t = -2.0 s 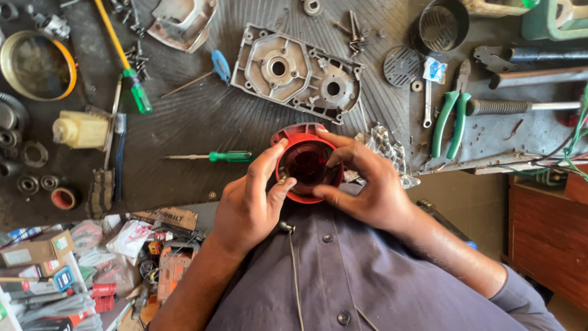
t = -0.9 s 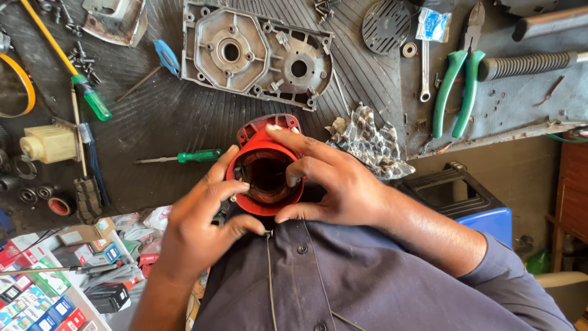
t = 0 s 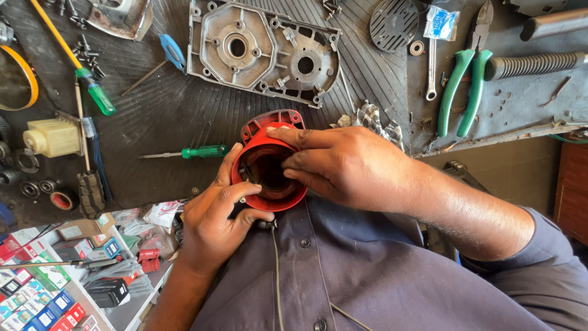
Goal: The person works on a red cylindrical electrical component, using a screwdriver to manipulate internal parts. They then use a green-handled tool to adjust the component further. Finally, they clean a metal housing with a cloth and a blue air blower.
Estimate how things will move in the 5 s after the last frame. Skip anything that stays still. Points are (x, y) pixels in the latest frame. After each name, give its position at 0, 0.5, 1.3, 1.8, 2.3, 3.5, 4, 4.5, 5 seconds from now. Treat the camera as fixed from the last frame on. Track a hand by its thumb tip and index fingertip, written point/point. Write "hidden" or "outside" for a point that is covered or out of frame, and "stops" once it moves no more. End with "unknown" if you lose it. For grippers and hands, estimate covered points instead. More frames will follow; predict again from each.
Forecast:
left hand: (274, 212)/(251, 184) (245, 182)/(243, 178) (247, 187)/(247, 175) (243, 172)/(241, 170) (254, 194)/(246, 167) (178, 154)/(174, 143) (120, 158)/(119, 142) (106, 119)/(108, 104) (4, 81)/outside
right hand: (295, 180)/(295, 166) (299, 185)/(295, 171) (295, 177)/(294, 166) (303, 179)/(297, 175) (299, 176)/(285, 151) (329, 165)/(339, 137) (348, 185)/(343, 184) (360, 169)/(365, 156) (356, 181)/(383, 171)

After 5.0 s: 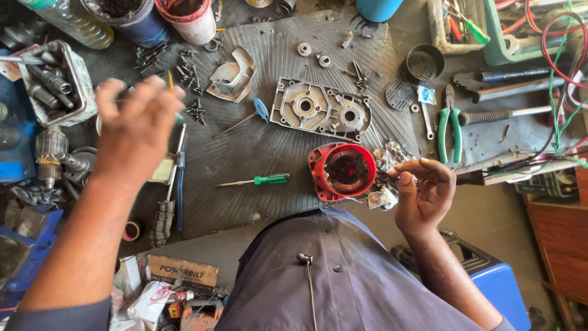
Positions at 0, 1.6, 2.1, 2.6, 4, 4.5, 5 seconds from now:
red cylindrical motor housing: (343, 172) (343, 172) (343, 172) (343, 172) (342, 187) (342, 187) hidden
large screwdriver with grey-black, red-capped handle: (168, 200) (161, 204) (106, 208) (299, 165) (413, 172) (420, 164) (438, 152)
left hand: (171, 111)/(178, 99) (163, 229)/(138, 222) (108, 252)/(80, 238) (283, 190)/(235, 149) (438, 131)/(440, 129) (427, 141)/(423, 141) (496, 153)/(459, 150)

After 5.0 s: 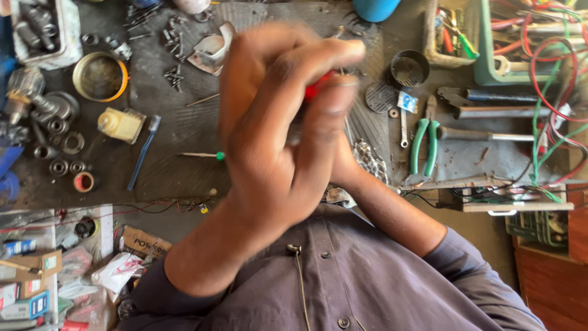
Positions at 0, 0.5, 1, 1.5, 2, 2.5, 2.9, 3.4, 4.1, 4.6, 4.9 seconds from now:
red cylindrical motor housing: hidden hidden hidden (314, 180) (317, 180) (307, 163) (299, 149) (288, 129) (284, 130) (280, 131) (278, 131)
large screwdriver with grey-black, red-capped handle: (312, 95) (303, 92) (306, 107) (283, 103) hidden hidden hidden hidden hidden hidden hidden
left hand: (357, 96)/(336, 98) (323, 106)/(325, 99) (340, 73)/(356, 87) (318, 82)/(330, 89) (307, 110)/(318, 111) (305, 156)/(304, 162) (327, 111)/(343, 110) (268, 230)/(263, 236) (306, 153)/(309, 156) (296, 163)/(303, 166) (325, 143)/(335, 145)
right hand: (297, 128)/(294, 106) (290, 110)/(292, 91) (301, 116)/(292, 91) (293, 146)/(291, 127) (293, 132)/(289, 115) (310, 129)/(302, 119) (314, 133)/(308, 124) (301, 120)/(294, 116) (324, 143)/(310, 142) (317, 121)/(304, 125) (343, 127)/(327, 121)

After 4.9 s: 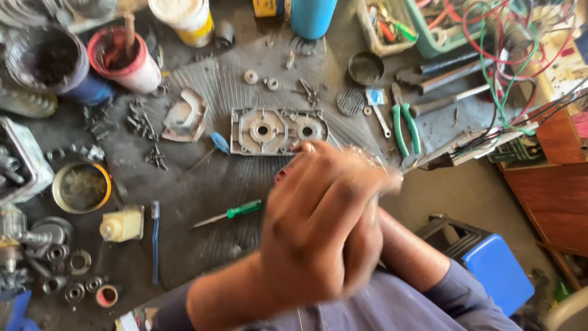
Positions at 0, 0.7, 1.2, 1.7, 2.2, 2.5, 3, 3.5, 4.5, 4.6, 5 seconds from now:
red cylindrical motor housing: (282, 175) hidden hidden (292, 174) (296, 184) (300, 189) (300, 189) (312, 163) (318, 210) stops
large screwdriver with grey-black, red-capped handle: hidden (291, 217) hidden hidden hidden (298, 188) (299, 188) (323, 182) (406, 163) (407, 165) (421, 153)
left hand: (378, 208)/(387, 206) (310, 245)/(307, 244) (328, 218)/(326, 225) (321, 268)/(325, 270) (378, 230)/(376, 222) (332, 262)/(330, 251) (323, 272)/(336, 273) (374, 258)/(345, 249) (476, 145)/(456, 143) (479, 148)/(459, 146) (471, 150)/(461, 142)
right hand: (342, 152)/(327, 153) (302, 153)/(297, 150) (300, 148)/(292, 153) (301, 149)/(295, 156) (299, 151)/(292, 155) (298, 155)/(293, 160) (299, 156)/(290, 161) (328, 185)/(316, 172) (338, 174)/(339, 157) (337, 175)/(339, 155) (336, 176)/(341, 149)

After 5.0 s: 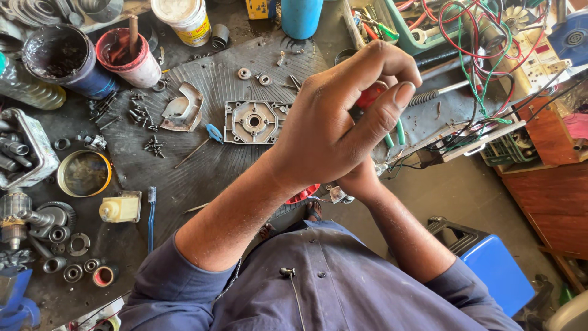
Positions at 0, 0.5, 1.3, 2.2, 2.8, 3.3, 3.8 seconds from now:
red cylindrical motor housing: (303, 193) (302, 194) (303, 189) (280, 159) (300, 180) (278, 158) (283, 166)
large screwdriver with grey-black, red-capped handle: (366, 101) (360, 105) (347, 125) (365, 131) (362, 128) (358, 126) (353, 128)
left hand: (403, 93)/(399, 90) (404, 103)/(385, 83) (337, 150)/(331, 148) (413, 125)/(373, 132) (416, 106)/(375, 133) (406, 115)/(382, 123) (411, 139)/(368, 145)
right hand: (321, 160)/(325, 135) (320, 159)/(322, 142) (325, 156)/(319, 157) (322, 151)/(320, 152) (316, 142)/(314, 146) (331, 153)/(334, 162) (333, 171)/(335, 174)

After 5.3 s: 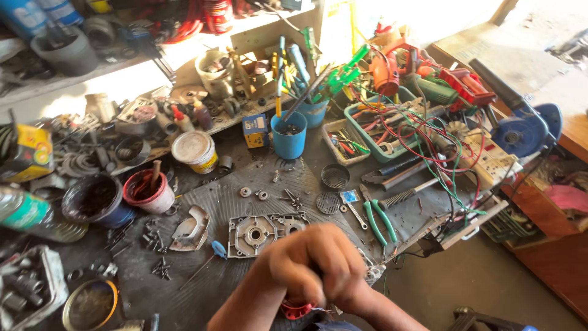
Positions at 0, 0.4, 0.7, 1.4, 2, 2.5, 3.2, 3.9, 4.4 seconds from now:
red cylindrical motor housing: (296, 306) (296, 308) (292, 285) (301, 292) (275, 281) (281, 282) (291, 306) (283, 294) (278, 285)
left hand: outside/(326, 316) (358, 329)/(329, 303) (405, 291)/(371, 299) (333, 252)/(317, 270) (333, 252)/(335, 261) (342, 254)/(347, 255) (322, 263)/(319, 270) (334, 230)/(335, 235) (344, 248)/(344, 247)
right hand: (309, 287)/(310, 276) (297, 302)/(300, 286) (300, 300)/(301, 283) (292, 314)/(291, 289) (297, 316)/(293, 286) (304, 323)/(297, 289) outside/(292, 297) (307, 327)/(289, 284) (318, 301)/(297, 272)

